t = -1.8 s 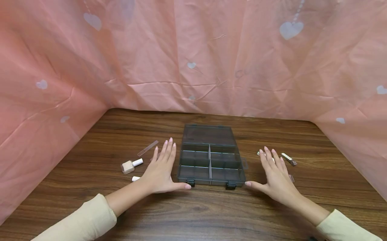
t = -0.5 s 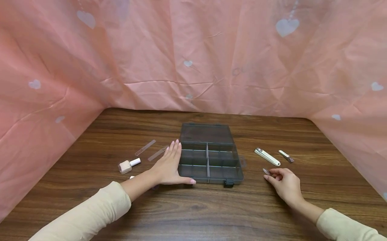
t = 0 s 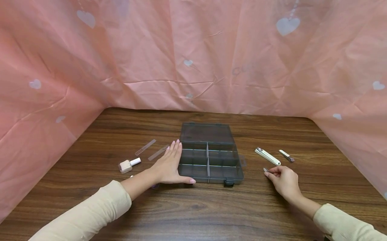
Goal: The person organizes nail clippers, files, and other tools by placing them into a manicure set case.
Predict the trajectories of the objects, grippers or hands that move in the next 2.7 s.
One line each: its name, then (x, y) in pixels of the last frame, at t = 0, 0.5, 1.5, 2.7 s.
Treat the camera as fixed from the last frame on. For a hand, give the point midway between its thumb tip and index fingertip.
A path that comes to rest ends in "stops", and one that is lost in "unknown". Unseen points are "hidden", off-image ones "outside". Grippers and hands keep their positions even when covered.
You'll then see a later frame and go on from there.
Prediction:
small translucent false nail tip: (265, 170) (265, 170) (248, 151) (217, 155)
right hand: (271, 174) (271, 173) (254, 153) (222, 155)

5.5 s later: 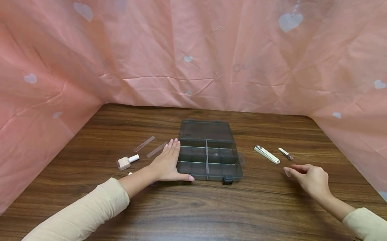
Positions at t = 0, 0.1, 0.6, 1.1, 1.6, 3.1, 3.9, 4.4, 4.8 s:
small translucent false nail tip: (287, 173) (287, 173) (286, 172) (285, 171) (283, 171) (233, 145) (220, 154) stops
right hand: (291, 169) (291, 171) (291, 176) (291, 176) (290, 174) (240, 148) (228, 152) (238, 142) (253, 139)

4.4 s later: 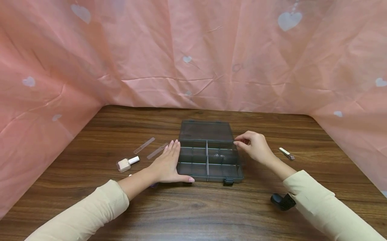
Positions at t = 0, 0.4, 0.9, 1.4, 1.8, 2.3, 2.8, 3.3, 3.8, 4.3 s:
large silver nail clipper: (266, 154) (266, 154) (266, 154) (266, 154) (267, 154) (267, 154) (267, 153) (264, 152) (261, 146) (250, 152)
right hand: (238, 142) (253, 139) (265, 145) (275, 153) (277, 158) (277, 159) (277, 159) (275, 156) (272, 151) (261, 157)

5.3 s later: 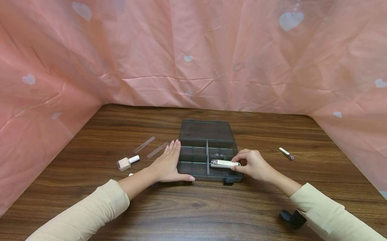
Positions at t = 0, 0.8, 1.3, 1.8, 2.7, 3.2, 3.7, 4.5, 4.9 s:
small silver nail clipper: (287, 154) (287, 154) (287, 154) (286, 153) (286, 153) (286, 153) (287, 154) (275, 157) (266, 159)
right hand: (235, 167) (236, 161) (257, 146) (276, 142) (292, 153) (294, 158) (297, 158) (285, 161) (276, 161)

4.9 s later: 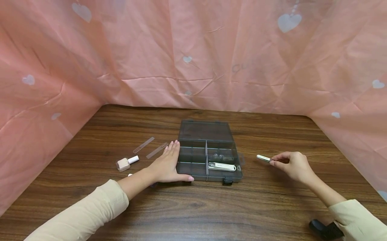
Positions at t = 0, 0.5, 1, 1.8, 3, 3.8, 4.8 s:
small silver nail clipper: (264, 159) (248, 161) (225, 167) (222, 174) stops
right hand: (275, 162) (258, 163) (235, 169) (230, 160) unknown

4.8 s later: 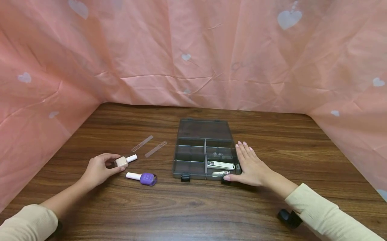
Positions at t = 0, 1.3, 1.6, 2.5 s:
beige nail polish bottle with white cap: (125, 161) (154, 147) (166, 145) (189, 143)
left hand: (125, 163) (154, 149) (166, 147) (189, 144)

